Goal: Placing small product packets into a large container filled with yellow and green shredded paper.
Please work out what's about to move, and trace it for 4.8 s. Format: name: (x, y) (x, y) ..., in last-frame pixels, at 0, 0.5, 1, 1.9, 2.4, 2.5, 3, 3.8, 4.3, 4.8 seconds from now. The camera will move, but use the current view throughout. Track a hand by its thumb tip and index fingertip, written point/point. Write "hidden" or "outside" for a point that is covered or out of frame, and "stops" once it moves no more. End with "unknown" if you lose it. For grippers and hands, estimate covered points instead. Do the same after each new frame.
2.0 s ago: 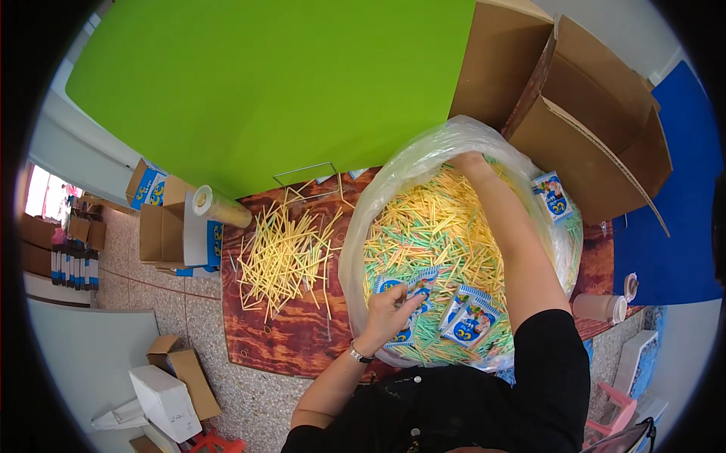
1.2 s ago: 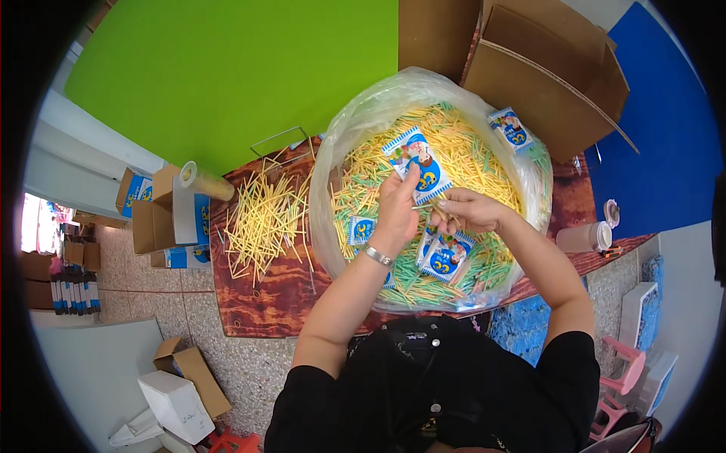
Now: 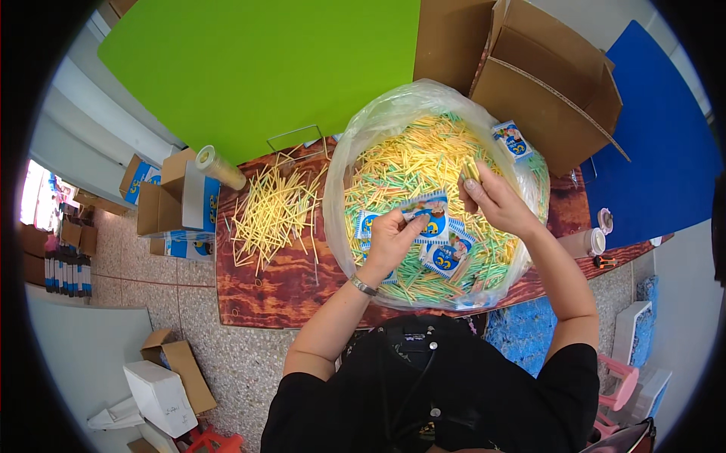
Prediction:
blue and white printed packet: (428, 216) (419, 218) (418, 227) (407, 226) (411, 229) (410, 233) (390, 250) (387, 258) (383, 267) (383, 267)
blue and white printed packet: (447, 254) (447, 254) (447, 254) (447, 254) (447, 254) (447, 254) (448, 253) (450, 252) (448, 239) (411, 216)
bunch of yellow straws: (470, 173) (453, 181) (440, 200) (438, 212) (430, 221) hidden hidden hidden hidden hidden
left hand: (425, 218)/(425, 213) (419, 221)/(423, 225) (414, 228)/(414, 229) (406, 235)/(399, 219) (406, 234)/(404, 220) (407, 238)/(403, 222) (383, 252)/(380, 245) (395, 264)/(392, 243) (442, 246)/(442, 246) (407, 227)/(400, 231)
right hand: (469, 178)/(466, 183) (448, 187)/(443, 198) (434, 207)/(437, 202) (445, 229)/(420, 183) (446, 239)/(408, 188) (438, 245)/(394, 184) (407, 249)/(389, 213) (466, 238)/(474, 233) (452, 233)/(457, 226) (426, 132)/(426, 131)

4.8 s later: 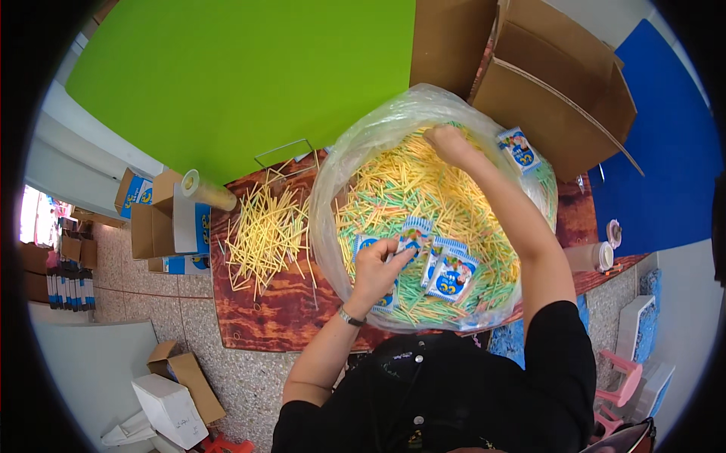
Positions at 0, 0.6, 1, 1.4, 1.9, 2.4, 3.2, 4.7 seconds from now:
blue and white printed packet: (413, 240) (402, 243) (409, 240) (416, 245) (414, 254) (398, 263) (384, 293) (394, 298)
blue and white printed packet: (453, 276) (453, 276) (453, 276) (453, 276) (453, 276) (453, 276) (443, 272) (412, 246)
bunch of yellow straws: hidden hidden (455, 161) (457, 226) (424, 248) hidden hidden hidden
left hand: (408, 252)/(401, 256) (399, 251)/(391, 258) (406, 251)/(399, 252) (412, 255)/(403, 250) (409, 261)/(407, 249) (386, 269)/(392, 264) (392, 298)/(390, 290) (412, 256)/(396, 265)
right hand: (426, 141)/(427, 139) (410, 115)/(408, 108) (452, 168)/(455, 172) (469, 238)/(472, 226) (450, 248)/(439, 232) (424, 281)/(407, 241) (431, 270)/(434, 255) (426, 151)/(429, 144)

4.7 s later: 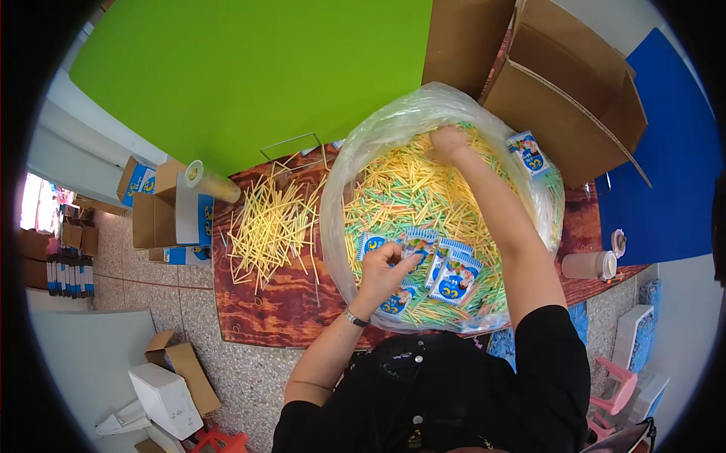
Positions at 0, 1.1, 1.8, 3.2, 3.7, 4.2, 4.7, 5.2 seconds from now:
blue and white printed packet: (417, 247) (424, 251) (458, 238) (411, 258) (417, 263) (400, 283) (390, 297) (395, 300)
bunch of yellow straws: hidden (455, 142) (479, 195) (445, 249) (428, 260) hidden hidden hidden
left hand: (417, 257)/(401, 265) (426, 258)/(409, 266) (457, 250)/(464, 242) (412, 257)/(402, 251) (416, 267)/(411, 252) (400, 285)/(397, 264) (395, 312)/(394, 302) (437, 286)/(434, 268)
right hand: (434, 151)/(438, 143) (452, 147)/(452, 145) (479, 196)/(465, 205) (469, 249)/(473, 242) (446, 273)/(425, 236) (422, 278)/(411, 265) (455, 265)/(462, 250) (489, 261)/(486, 247)

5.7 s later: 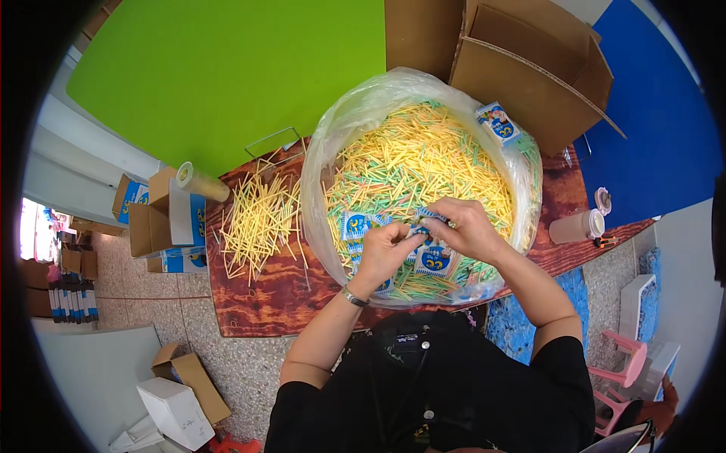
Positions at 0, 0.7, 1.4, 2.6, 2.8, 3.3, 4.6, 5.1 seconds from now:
blue and white printed packet: (423, 226) (396, 230) (394, 237) (396, 179) (419, 210) (409, 212) (389, 222) (372, 274)
bunch of green straws: hidden hidden hidden (443, 197) (444, 165) (458, 166) (396, 204) hidden
left hand: (421, 239)/(412, 242) (396, 241)/(384, 246) (391, 246)/(389, 243) (405, 187)/(413, 180) (416, 214)/(424, 203) (412, 221)/(413, 216) (396, 233)/(390, 222) (368, 281)/(358, 271)
right hand: (429, 225)/(428, 214) (409, 85)/(403, 82) (403, 99)/(404, 101) (435, 178)/(425, 186) (436, 167)/(429, 169) (446, 174)/(441, 178) (413, 223)/(398, 193) (394, 268)/(391, 247)

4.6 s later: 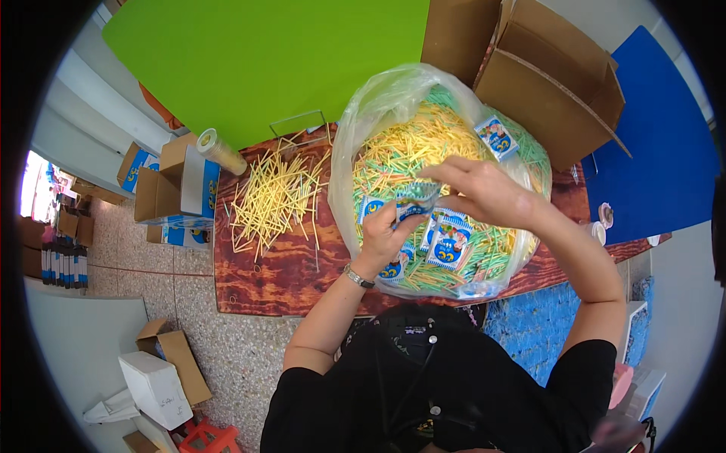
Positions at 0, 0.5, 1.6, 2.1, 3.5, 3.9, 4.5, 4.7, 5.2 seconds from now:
blue and white printed packet: (414, 204) (386, 257) (398, 262) stops
blue and white printed packet: (449, 245) (449, 245) (432, 203) (414, 207) (439, 180) (461, 161) (448, 186) (454, 183) (461, 188)
bunch of green straws: hidden hidden hidden hidden (470, 138) (476, 143) (486, 150) stops
left hand: (417, 217)/(413, 206) (379, 265)/(370, 254) (433, 214)/(417, 221) (419, 220)/(404, 226) (443, 189)/(447, 183) (465, 167)/(468, 164) (448, 184)/(457, 174) (450, 183)/(458, 177) (458, 186)/(466, 182)
right hand: (441, 203)/(431, 173) (408, 254)/(407, 233) (444, 193)/(440, 185) (453, 101)/(455, 100) (468, 147)/(461, 154) (461, 180)/(457, 186) (475, 156)/(464, 160) (466, 161)/(459, 163) (465, 157)/(471, 137)

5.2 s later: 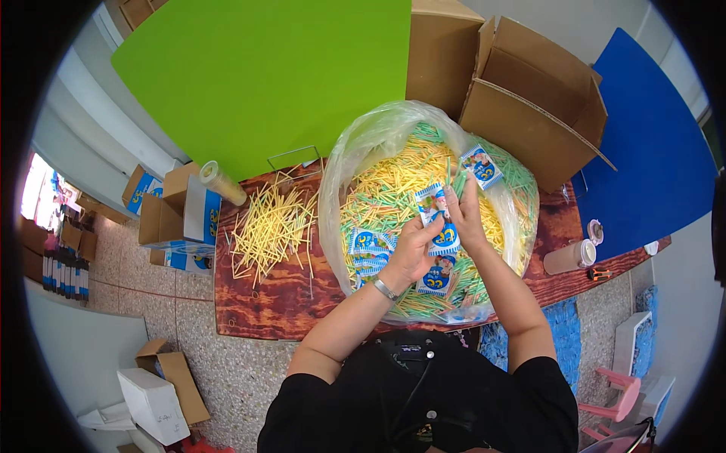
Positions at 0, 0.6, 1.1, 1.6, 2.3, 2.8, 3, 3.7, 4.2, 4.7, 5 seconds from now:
blue and white printed packet: (438, 220) (413, 207) (413, 222) (401, 231) (392, 235) (383, 282) (380, 280) (377, 271) stops
blue and white printed packet: (437, 275) (437, 275) (437, 275) (437, 275) (437, 275) (437, 275) (437, 275) (439, 254) (424, 254) (404, 250) (402, 255)
bunch of green straws: (459, 182) (452, 215) (464, 208) (436, 220) (411, 219) hidden hidden hidden hidden hidden hidden
left hand: (437, 218)/(445, 213) (419, 215)/(428, 208) (414, 235)/(408, 229) (405, 236)/(397, 231) (410, 245)/(401, 227) (381, 299)/(383, 277) (391, 307)/(391, 292) (426, 266)/(424, 251) (424, 261)/(419, 264) (408, 257)/(393, 260) (405, 260)/(387, 267)
right hand: (445, 189)/(450, 170) (444, 219)/(445, 229) (455, 218)/(456, 223) (438, 235)/(456, 235) (427, 220)/(415, 190) (398, 285)/(396, 273) (431, 257)/(437, 246) (462, 249)/(461, 243) (429, 257)/(429, 251) (422, 188)/(420, 173) (418, 189)/(417, 179)

